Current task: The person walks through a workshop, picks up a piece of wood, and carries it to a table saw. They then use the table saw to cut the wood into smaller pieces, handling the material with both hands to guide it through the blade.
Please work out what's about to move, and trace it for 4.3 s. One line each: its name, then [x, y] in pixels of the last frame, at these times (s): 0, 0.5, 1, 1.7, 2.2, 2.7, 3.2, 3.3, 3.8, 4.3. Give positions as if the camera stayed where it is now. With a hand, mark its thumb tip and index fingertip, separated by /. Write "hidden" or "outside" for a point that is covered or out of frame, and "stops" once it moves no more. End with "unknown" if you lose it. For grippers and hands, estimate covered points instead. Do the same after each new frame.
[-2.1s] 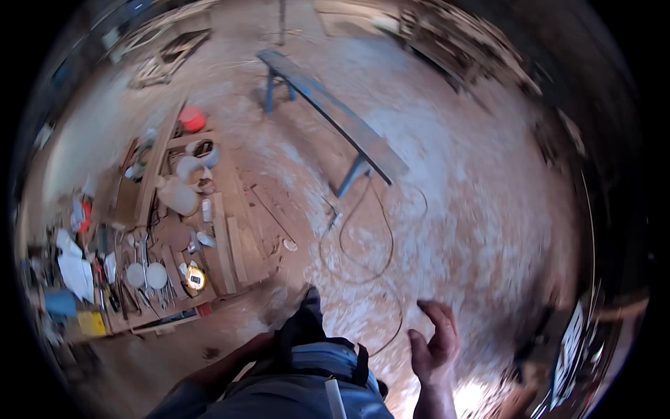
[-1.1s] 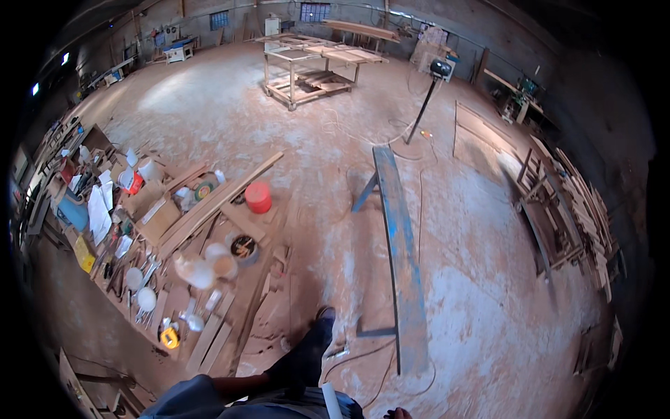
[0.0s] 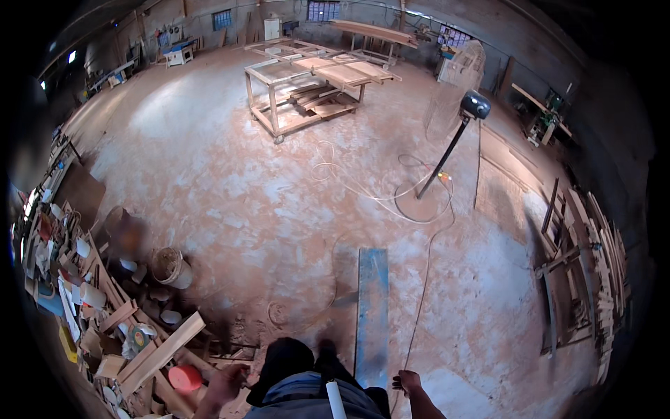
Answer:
red cigarette lighter: hidden [248, 259] [241, 134] [211, 66] [185, 67] [166, 70] hidden hidden hidden hidden
left hand: [245, 373]/[248, 370] [262, 257]/[261, 259] [250, 135]/[250, 133] [217, 65]/[213, 62] [190, 66]/[186, 63] [169, 70]/[167, 67] [158, 129]/[158, 134] [169, 148]/[169, 153] [151, 119]/[153, 123] [143, 120]/[145, 122]
right hand: [401, 372]/[396, 375] [399, 325]/[395, 333] [356, 219]/[353, 225] [317, 154]/[317, 155] [275, 121]/[277, 119] [245, 118]/[246, 122] [215, 108]/[216, 112] [210, 104]/[211, 107] [192, 104]/[193, 106] [177, 98]/[178, 100]

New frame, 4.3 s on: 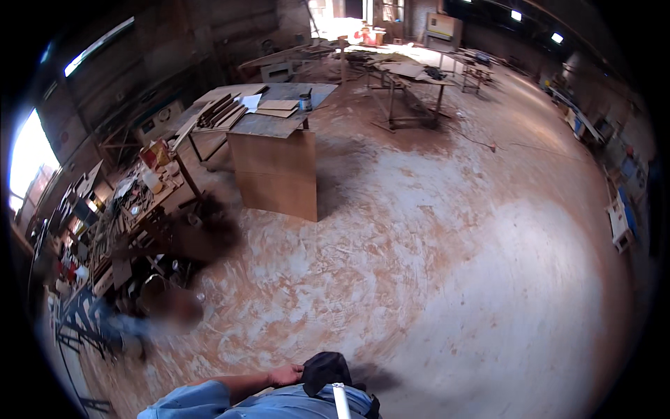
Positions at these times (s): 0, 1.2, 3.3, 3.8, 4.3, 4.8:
left hand: [307, 375]/[314, 376] [434, 187]/[429, 194] [456, 97]/[455, 100] [442, 73]/[440, 74] [442, 72]/[441, 73] [436, 64]/[434, 65]
right hand: outside [509, 210]/[507, 213] [492, 97]/[491, 98] [479, 90]/[479, 91] [471, 80]/[470, 81] [465, 76]/[465, 77]

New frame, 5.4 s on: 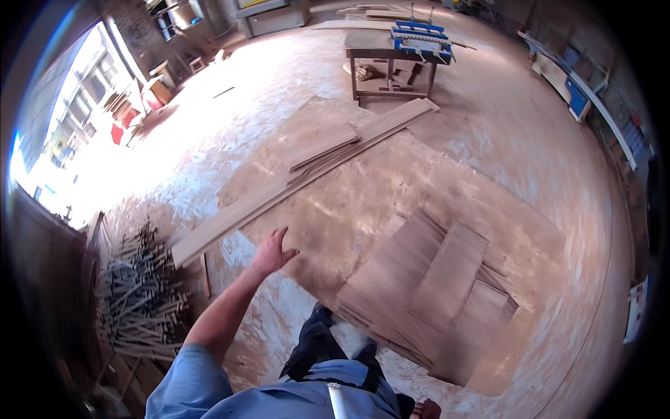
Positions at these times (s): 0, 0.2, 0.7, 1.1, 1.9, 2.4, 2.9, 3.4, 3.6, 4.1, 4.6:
short wooden board with notched edge: [322, 146] [322, 146] [328, 143] [361, 164] outside hidden hidden hidden hidden hidden hidden
left hand: [297, 252]/[285, 228] [304, 187]/[296, 163] [319, 165]/[314, 139] [332, 194]/[338, 153] outside unknown
right hand: [426, 401]/[420, 403] [394, 418]/outside outside [380, 389]/[379, 387] outside unknown

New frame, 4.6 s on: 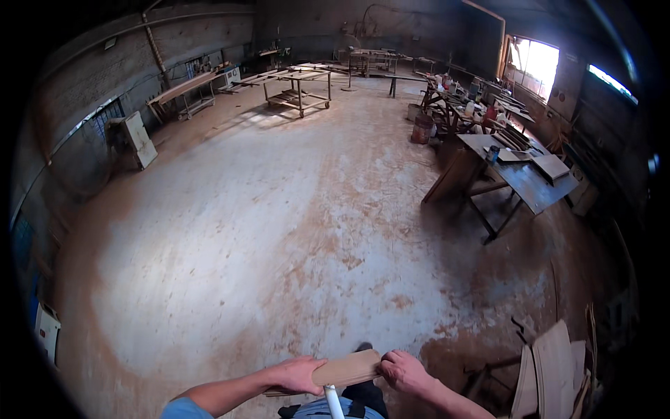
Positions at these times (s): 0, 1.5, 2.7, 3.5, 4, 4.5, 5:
short wooden board with notched edge: [330, 374] hidden [344, 90] [339, 68] [324, 66] [316, 68] [327, 60]
left hand: [323, 389]/[328, 362] [335, 143]/[328, 146] [346, 89]/[341, 92] [342, 67]/[337, 69] [327, 67]/[321, 66] [320, 69]/[314, 68] [325, 58]/[326, 61]
right hand: [385, 369]/[386, 367] [395, 149]/[397, 154] [392, 98]/[391, 98] [384, 83]/[384, 83] [373, 79]/[374, 79] stops

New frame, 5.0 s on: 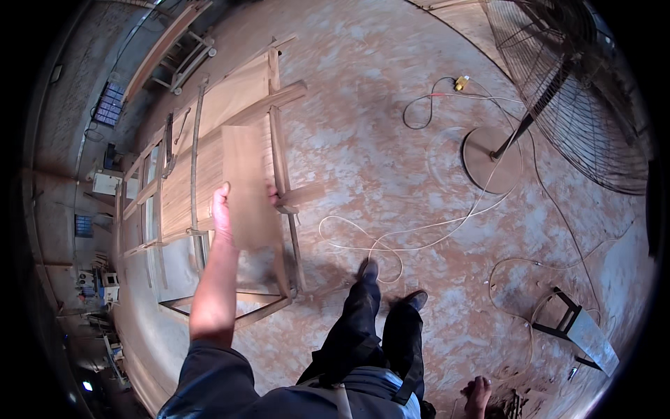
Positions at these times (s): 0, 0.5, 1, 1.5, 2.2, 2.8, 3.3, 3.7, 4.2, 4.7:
short wooden board with notched edge: [249, 189] [340, 153] [332, 145] [329, 147] [333, 142] [333, 144] [325, 160] [286, 175] [287, 188] [314, 229]
left hand: [234, 180]/[264, 176] [329, 154]/[332, 150] [320, 149]/[326, 144] [316, 151]/[322, 149] [322, 145]/[326, 142] [325, 151]/[331, 147] [311, 167]/[316, 162] [272, 178]/[275, 176] [269, 189]/[273, 186] [294, 227]/[297, 220]
right hand: [479, 377]/[473, 381] [441, 359]/[437, 362] [449, 343]/[443, 348] [451, 338]/[445, 343] [452, 328]/[446, 332] [451, 323]/[445, 328] [448, 314]/[444, 321] [445, 317]/[441, 320] [443, 322]/[439, 324] [446, 361]/[442, 359]

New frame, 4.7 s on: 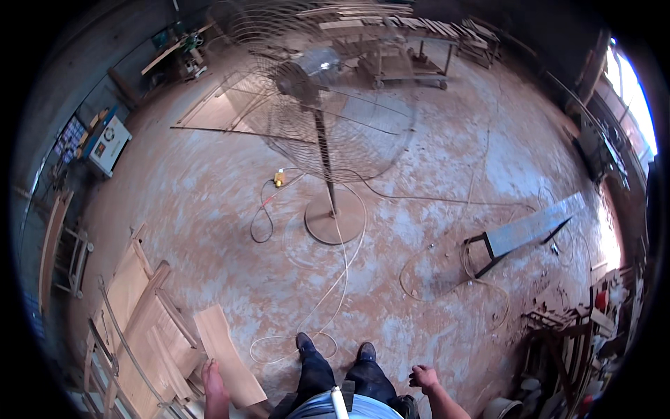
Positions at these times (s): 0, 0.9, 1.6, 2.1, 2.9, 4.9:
short wooden board with notched edge: [228, 356] [256, 362] [148, 364] [167, 357] [164, 354] outside
left hand: [215, 361]/[215, 357] [244, 374]/[242, 366] [154, 375]/[154, 377] [184, 364]/[165, 361] [176, 358]/[158, 355] outside
right hand: [413, 367]/[410, 369] [448, 358]/[450, 361] [415, 366]/[416, 359] [398, 354]/[400, 360] [391, 353]/[393, 356] [344, 367]/[350, 366]

